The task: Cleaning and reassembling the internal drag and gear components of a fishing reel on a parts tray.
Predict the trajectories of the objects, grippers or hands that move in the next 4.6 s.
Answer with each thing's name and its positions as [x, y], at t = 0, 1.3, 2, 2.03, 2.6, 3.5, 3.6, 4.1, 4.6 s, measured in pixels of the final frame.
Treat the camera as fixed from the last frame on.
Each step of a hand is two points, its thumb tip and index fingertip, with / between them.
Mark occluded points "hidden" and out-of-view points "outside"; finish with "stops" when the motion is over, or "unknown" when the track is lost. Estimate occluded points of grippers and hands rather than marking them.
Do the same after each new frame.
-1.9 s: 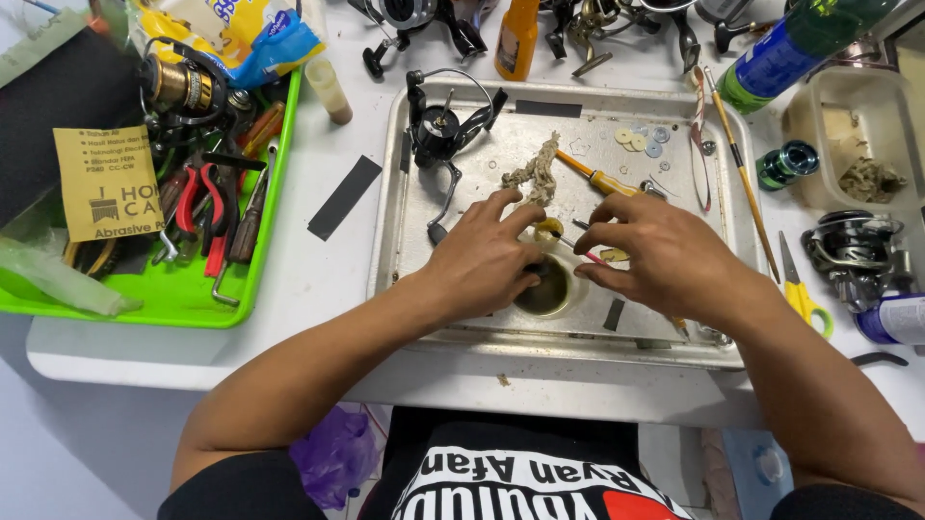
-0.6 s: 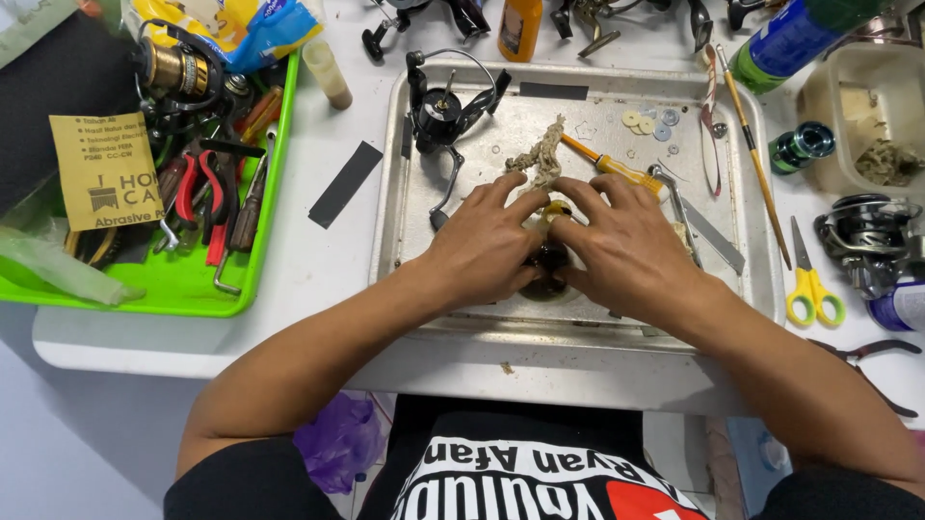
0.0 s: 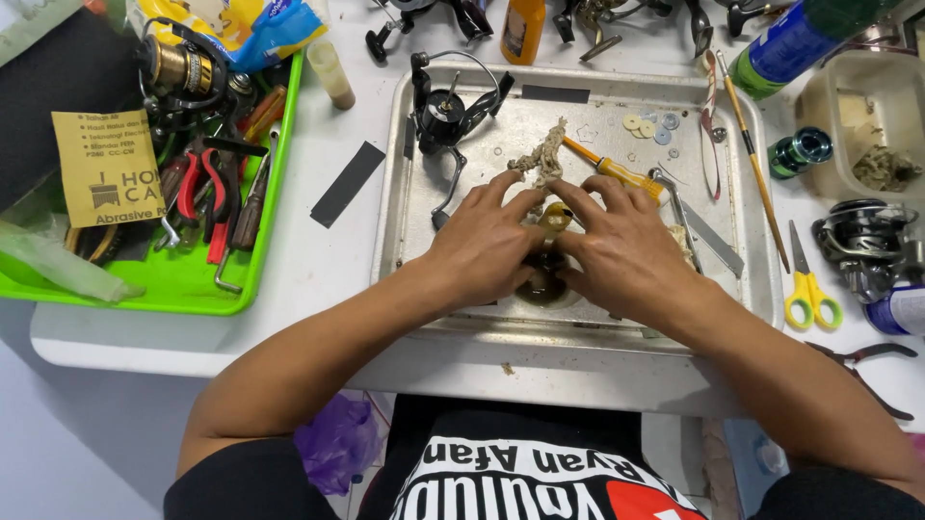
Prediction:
round black drag knob with red center: [548, 260] [560, 251] [569, 252] [569, 252] [581, 234] [571, 244] [568, 251] [562, 244] [565, 254]
left hand: [527, 274]/[531, 246] [549, 264]/[542, 246] [559, 260]/[552, 246] [558, 260]/[552, 246] [573, 238]/[566, 232] [560, 247]/[545, 251] [559, 252]/[545, 253] [553, 241]/[536, 247] [555, 253]/[541, 262]
right hand: [564, 277]/[556, 250] [570, 259]/[578, 258] [580, 264]/[587, 256] [581, 264]/[587, 256] [591, 250]/[601, 249] [587, 247]/[587, 251] [580, 248]/[585, 250] [574, 248]/[577, 251] [575, 247]/[582, 261]

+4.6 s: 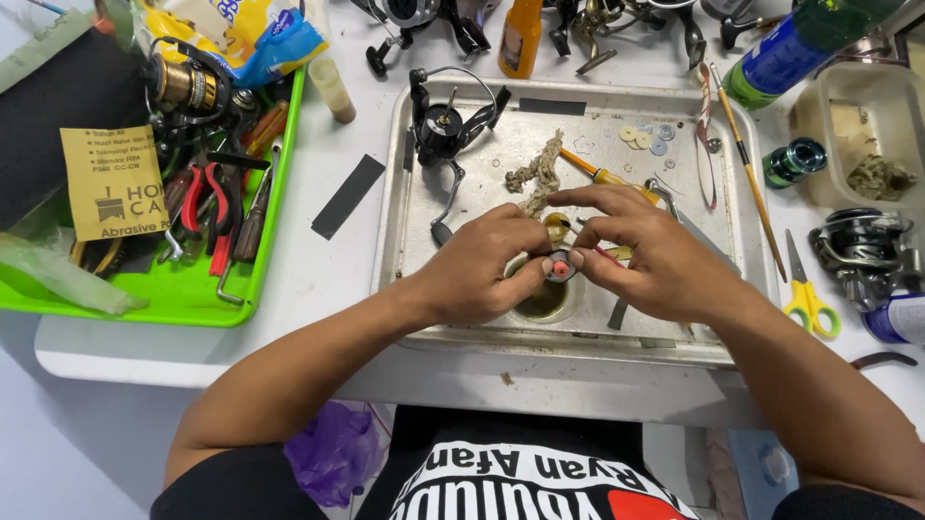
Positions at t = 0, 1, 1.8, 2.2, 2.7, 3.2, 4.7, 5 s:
round black drag knob with red center: [559, 266] [548, 254] [540, 227] [545, 244] [565, 256] hidden hidden [542, 237]
crumpled stained white tissue: hidden hidden [655, 249] [660, 249] [630, 229] [569, 194] [572, 201] [559, 240]
left hand: [549, 265]/[536, 273] [553, 273]/[562, 242] [545, 235]/[544, 213] [541, 259]/[547, 224] [563, 270]/[564, 243] [571, 210]/[564, 215] [571, 235]/[563, 222] [558, 247]/[556, 229]
right hand: [569, 258]/[577, 272] [580, 268]/[577, 246] [662, 236]/[665, 215] [675, 272]/[680, 262] [653, 266]/[659, 238] [579, 250]/[584, 204] [571, 232]/[577, 221] [570, 246]/[568, 233]

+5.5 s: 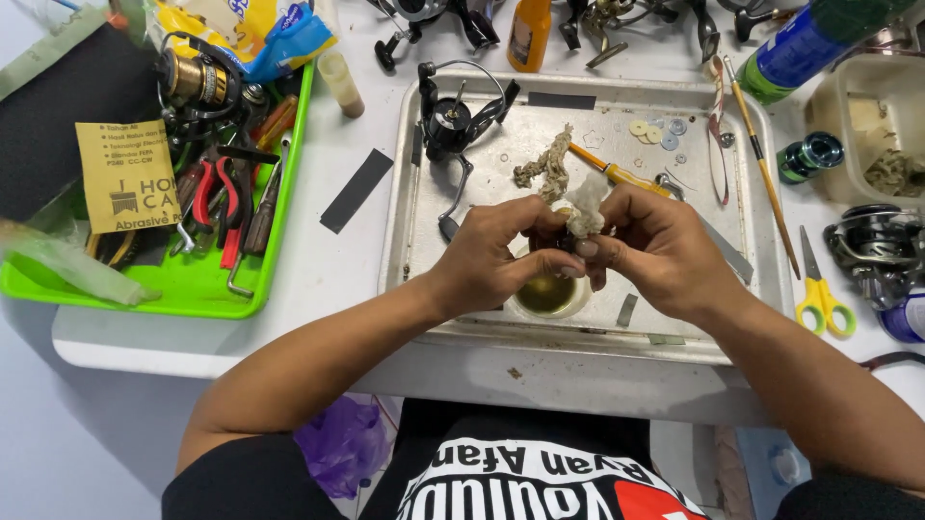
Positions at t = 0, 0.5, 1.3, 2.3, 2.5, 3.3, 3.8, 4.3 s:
round black drag knob with red center: [565, 246] [564, 245] hidden [564, 240] [565, 237] [571, 221] [569, 232] [567, 241]
crumpled stained white tissue: [585, 211] [589, 204] [572, 234] [591, 217] [579, 257] [597, 220] [585, 234] [585, 255]
left hand: [579, 267]/[566, 231] [584, 269]/[566, 233] [570, 235]/[563, 245] [576, 264]/[564, 228] [571, 258]/[568, 237] [569, 243]/[569, 204] [564, 238]/[569, 223] [546, 215]/[573, 227]
right hand: [586, 248]/[590, 242] [584, 249]/[593, 246] [591, 251]/[585, 226] [584, 259]/[594, 237] [586, 255]/[587, 246] [601, 213]/[599, 212] [600, 232]/[605, 207] [594, 246]/[593, 215]

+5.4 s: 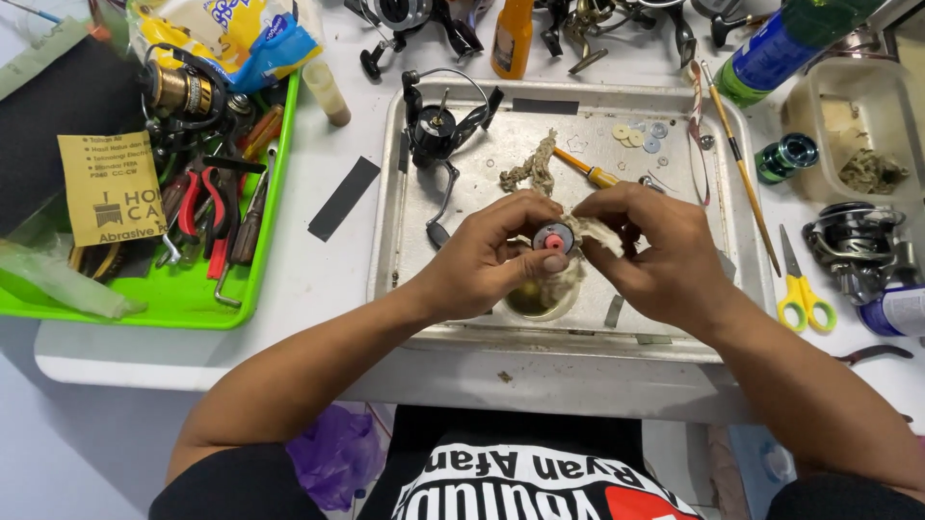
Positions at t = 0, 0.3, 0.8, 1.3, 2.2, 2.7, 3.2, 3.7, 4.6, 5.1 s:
round black drag knob with red center: [554, 241] [554, 247] [592, 229] [577, 256] [565, 245] [585, 228] [575, 247] [584, 247] [560, 231] [551, 234]
crumpled stained white tissue: [581, 248] [532, 291] [537, 233] [562, 225] [547, 195] [536, 236] [548, 251] [540, 225] [537, 246] [603, 218]
left hand: [560, 257]/[565, 230] [560, 261]/[552, 246] [552, 241]/[561, 199] [548, 261]/[566, 242] [533, 230]/[537, 227] [542, 247]/[535, 217] [551, 263]/[552, 266] [538, 233]/[540, 224] [561, 264]/[566, 206] [559, 264]/[550, 211]
right hand: [578, 235]/[577, 208] [553, 264]/[538, 223] [595, 252]/[594, 195] [577, 256]/[573, 229] [576, 261]/[564, 235] [609, 241]/[570, 209] [579, 271]/[571, 237] [586, 278]/[590, 228] [565, 256]/[577, 222] [617, 223]/[613, 185]

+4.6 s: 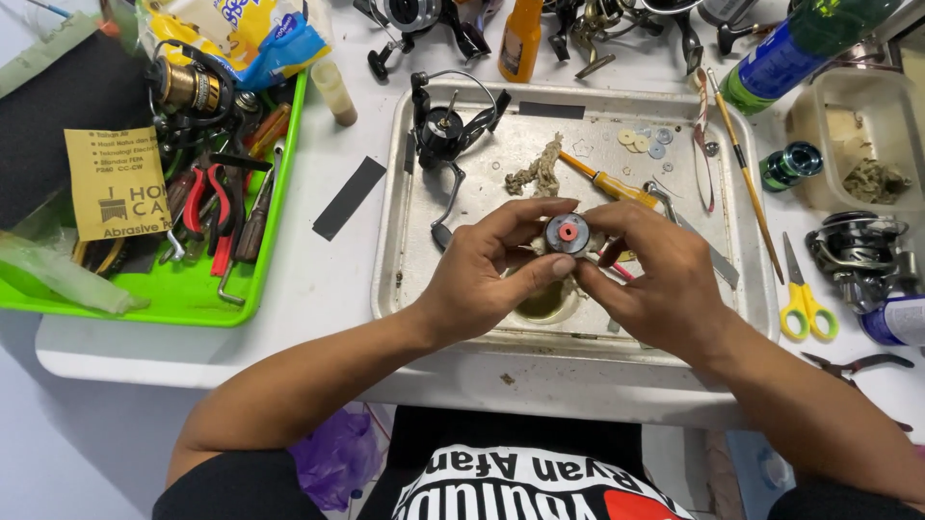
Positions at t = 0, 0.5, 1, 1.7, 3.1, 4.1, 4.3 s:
round black drag knob with red center: [567, 234] [558, 236] [565, 246] [551, 267] [586, 256] [679, 204] [695, 182]
crumpled stained white tissue: [543, 248] [610, 222] [605, 245] [595, 261] [559, 257] [467, 165] [466, 169]
left hand: [568, 267]/[574, 209] [566, 267]/[557, 213] [558, 271]/[569, 227] [561, 281]/[563, 261] [561, 269]/[576, 232] [459, 181]/[492, 150] [459, 172]/[487, 155]
right hand: [571, 259]/[584, 225] [624, 226]/[621, 189] [611, 248]/[614, 220] [578, 281]/[583, 244] [580, 289]/[583, 226] [673, 230]/[686, 196] [682, 207]/[703, 178]

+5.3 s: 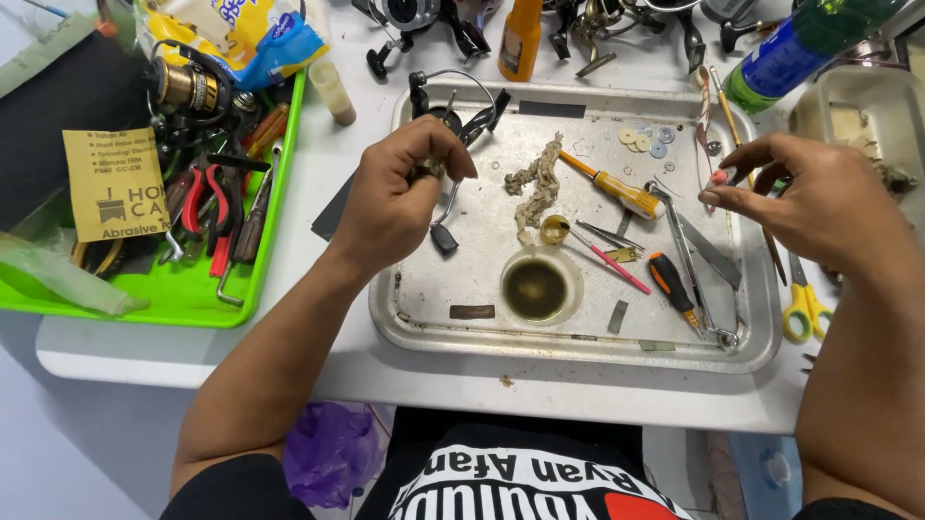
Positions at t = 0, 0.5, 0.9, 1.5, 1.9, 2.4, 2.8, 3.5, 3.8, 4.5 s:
round black drag knob with red center: [718, 179] [710, 183] [704, 186] [694, 188] [649, 233] [581, 269] [573, 256] [569, 259] [582, 245] [565, 277]
crumpled stained white tissue: [429, 168] [439, 171] [438, 173] [408, 169] [467, 197] [554, 264] [549, 253] [538, 274] [482, 240] [418, 270]
left hand: [427, 182]/[464, 178] [427, 192]/[492, 118] [450, 180]/[482, 109] [422, 184]/[459, 100] [456, 214]/[506, 131] [558, 276]/[562, 250] [550, 250]/[546, 221] [554, 257]/[553, 243] [481, 248]/[497, 240] [555, 272]/[564, 281]
right hand: [705, 201]/[729, 179] [693, 203]/[715, 184] [688, 202]/[710, 186] [682, 209]/[700, 181] [646, 274]/[652, 209] [579, 308]/[589, 249] [570, 286]/[578, 234] [557, 280]/[576, 229] [569, 271]/[589, 221] [549, 293]/[565, 252]

